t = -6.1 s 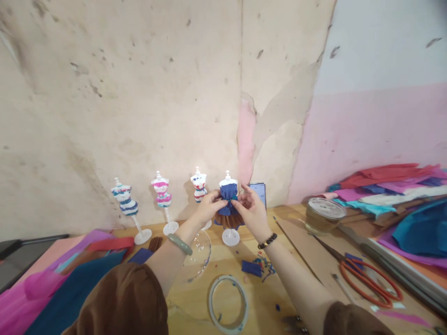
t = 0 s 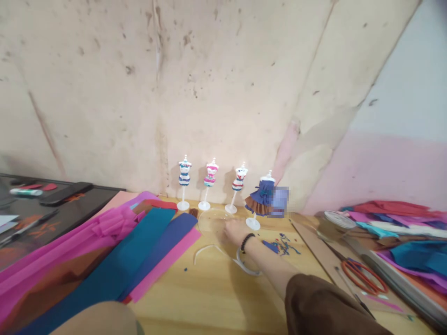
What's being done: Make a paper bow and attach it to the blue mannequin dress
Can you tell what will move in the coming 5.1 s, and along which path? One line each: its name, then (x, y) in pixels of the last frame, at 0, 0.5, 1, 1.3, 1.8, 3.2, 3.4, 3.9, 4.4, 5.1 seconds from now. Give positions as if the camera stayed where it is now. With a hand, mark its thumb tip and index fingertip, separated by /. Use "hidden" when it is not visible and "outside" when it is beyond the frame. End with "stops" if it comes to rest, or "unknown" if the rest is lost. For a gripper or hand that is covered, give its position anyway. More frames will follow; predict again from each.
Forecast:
right hand: (222, 232)/(223, 225) (218, 233)/(219, 225) (254, 224)/(254, 226) (277, 201)/(277, 205) (270, 195)/(275, 194) (270, 191)/(274, 187) (269, 191)/(274, 185) (269, 191)/(273, 183) (268, 192)/(277, 179) (272, 199)/(273, 192)

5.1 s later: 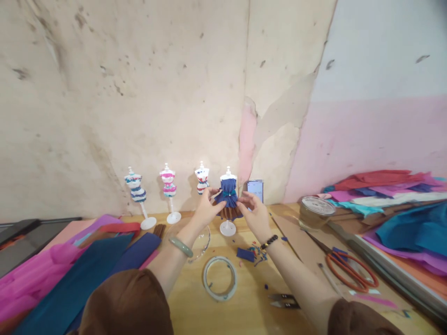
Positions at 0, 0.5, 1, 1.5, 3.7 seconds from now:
left hand: (225, 203)/(219, 192) (227, 200)/(224, 200) (223, 200)/(222, 201) (227, 196)/(221, 203) outside
right hand: (238, 202)/(241, 193) (233, 203)/(233, 198) stops

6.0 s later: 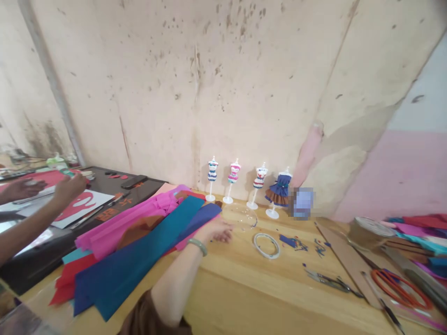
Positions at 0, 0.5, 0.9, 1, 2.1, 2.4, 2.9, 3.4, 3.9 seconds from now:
teal crepe paper sheet: (148, 249) (171, 231) (178, 236) (180, 244) (222, 325) (233, 325) (240, 318) (238, 318) (227, 314)
left hand: (236, 226)/(231, 233) (184, 208)/(182, 207) (204, 213)/(205, 211) (212, 225)/(214, 219) (161, 291)/(166, 290) (162, 286)/(159, 293) (173, 326)/(181, 306) (179, 289)/(178, 296) (179, 307)/(173, 308)

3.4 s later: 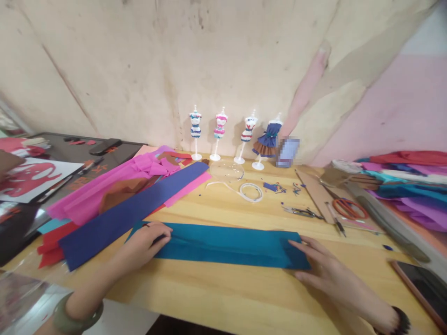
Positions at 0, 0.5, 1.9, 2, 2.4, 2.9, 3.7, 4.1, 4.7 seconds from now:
teal crepe paper sheet: (223, 246) (217, 244) (215, 216) (212, 222) (212, 235) (219, 227) (224, 241) (207, 239) (205, 219)
left hand: (168, 238)/(169, 243) (170, 250)/(165, 252) (146, 201)/(152, 201) (147, 207)/(152, 209) (153, 215)/(156, 218) (156, 217)/(160, 221) (152, 232)/(149, 233) unknown
right hand: (295, 267)/(288, 242) (278, 265)/(272, 262) (293, 227)/(286, 224) (290, 231)/(283, 231) (286, 229)/(287, 240) (286, 230)/(288, 238) (307, 243)/(301, 244) (298, 221)/(291, 223) (275, 227)/(269, 221)

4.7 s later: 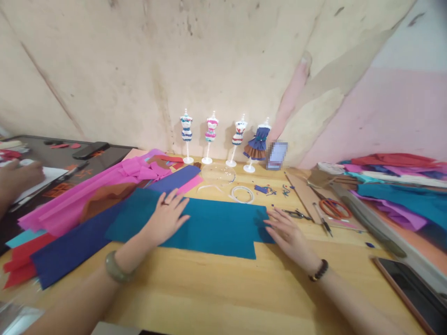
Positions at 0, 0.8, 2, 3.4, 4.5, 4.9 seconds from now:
teal crepe paper sheet: (196, 224) (183, 220) (183, 220) (183, 220) (192, 223) (193, 225)
small black thread snips: (286, 213) (286, 213) (268, 220) (255, 232) (258, 251) (263, 253)
left hand: (185, 214)/(187, 201) (194, 228)/(193, 207) unknown
right hand: (266, 230)/(261, 224) (276, 227)/(265, 217) (267, 225)/(262, 217) (257, 236)/(251, 232) (261, 242)/(248, 245) (261, 244)/(251, 245)

